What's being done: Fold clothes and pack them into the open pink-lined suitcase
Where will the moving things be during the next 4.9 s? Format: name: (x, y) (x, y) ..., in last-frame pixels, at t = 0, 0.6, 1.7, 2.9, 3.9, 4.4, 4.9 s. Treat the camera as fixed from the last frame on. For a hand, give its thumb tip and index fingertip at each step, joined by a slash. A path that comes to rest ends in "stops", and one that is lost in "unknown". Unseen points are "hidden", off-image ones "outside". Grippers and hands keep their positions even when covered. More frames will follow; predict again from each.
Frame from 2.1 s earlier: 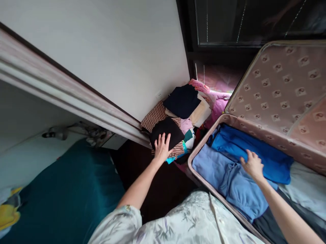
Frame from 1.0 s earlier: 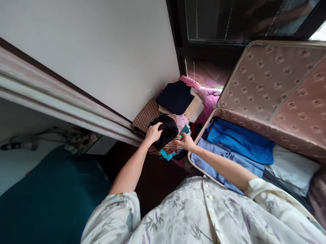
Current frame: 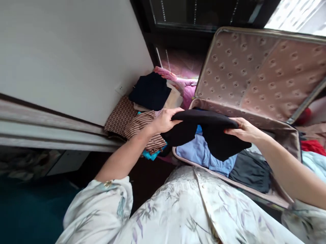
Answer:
black garment: (209, 129) (205, 149) (205, 153) (210, 153) stops
pink and black striped top: (143, 129) (143, 129) (143, 129) (146, 134) (184, 134) (260, 156) (264, 147)
left hand: (183, 120)/(186, 114) (185, 149)/(188, 149) (182, 158)/(194, 143) (144, 121)/(140, 116) unknown
right hand: (222, 131)/(220, 128) (215, 164)/(213, 163) (211, 166)/(208, 151) (170, 144)/(168, 144) (196, 160)/(184, 139) (267, 168)/(259, 161) unknown

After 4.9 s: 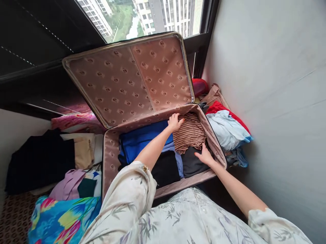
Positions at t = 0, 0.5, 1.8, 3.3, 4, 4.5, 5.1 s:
navy folded garment: (41, 161) (41, 161) (41, 161) (41, 161) (36, 162) outside (113, 188)
left hand: (184, 121)/(181, 115) (190, 142)/(187, 133) (70, 213)/(58, 205) (64, 178)/(58, 160) (47, 177)/(51, 163) outside (104, 169)/(113, 163)

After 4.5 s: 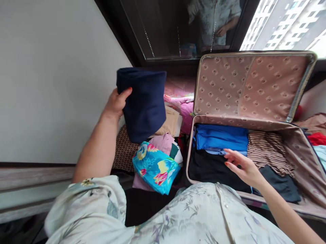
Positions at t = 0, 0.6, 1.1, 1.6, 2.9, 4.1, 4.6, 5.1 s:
navy folded garment: (143, 102) (222, 161) (219, 158) (221, 160) (218, 157) (216, 164) stops
tan folded garment: (170, 122) (170, 122) (170, 122) (170, 122) (170, 122) (158, 120) (161, 118) (206, 125)
left hand: (133, 88)/(133, 85) (219, 143)/(216, 141) (208, 152)/(205, 146) unknown
right hand: (227, 162)/(223, 150) (252, 173)/(228, 164) (230, 167)/(229, 165) (232, 173)/(231, 165) (227, 164)/(224, 162) (223, 177)/(220, 166) (225, 177)/(221, 165) (238, 140)/(216, 135)

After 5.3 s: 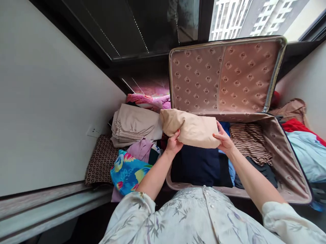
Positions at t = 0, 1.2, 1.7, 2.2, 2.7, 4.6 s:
tan folded garment: (191, 129) (197, 134) (195, 135) stops
pale pink drawstring shorts: (136, 123) (136, 123) (137, 122) (136, 124) (133, 125) (256, 162)
right hand: (216, 132)/(214, 120) (201, 147)/(202, 139) (204, 151)/(205, 146) (210, 161)/(210, 154) (211, 165)/(210, 158) (282, 169)/(274, 153)

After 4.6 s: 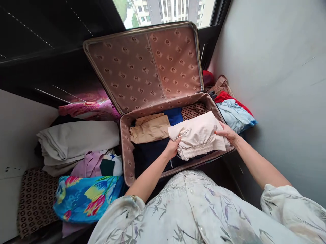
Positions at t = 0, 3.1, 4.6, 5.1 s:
pale pink drawstring shorts: (198, 136) (205, 140) stops
off-white folded garment: (79, 139) (60, 148) (176, 159) (184, 144)
left hand: (184, 138)/(183, 136) (56, 148)/(64, 142) (160, 154)/(160, 153) (179, 137)/(176, 135)
right hand: (213, 134)/(210, 124) (177, 162)/(175, 156) (194, 144)/(188, 140) (196, 130)/(192, 133)

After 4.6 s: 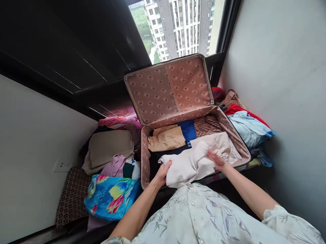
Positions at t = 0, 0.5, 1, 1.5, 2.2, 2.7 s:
off-white folded garment: (187, 165) (197, 148) (191, 135) (205, 126) (201, 126) (202, 129)
left hand: (174, 160)/(173, 159) (190, 142)/(188, 141) unknown
right hand: (205, 152)/(199, 149) (207, 139)/(204, 142) (207, 138)/(201, 138) (216, 128)/(217, 119) (215, 124)/(214, 118) (212, 129)/(211, 124)

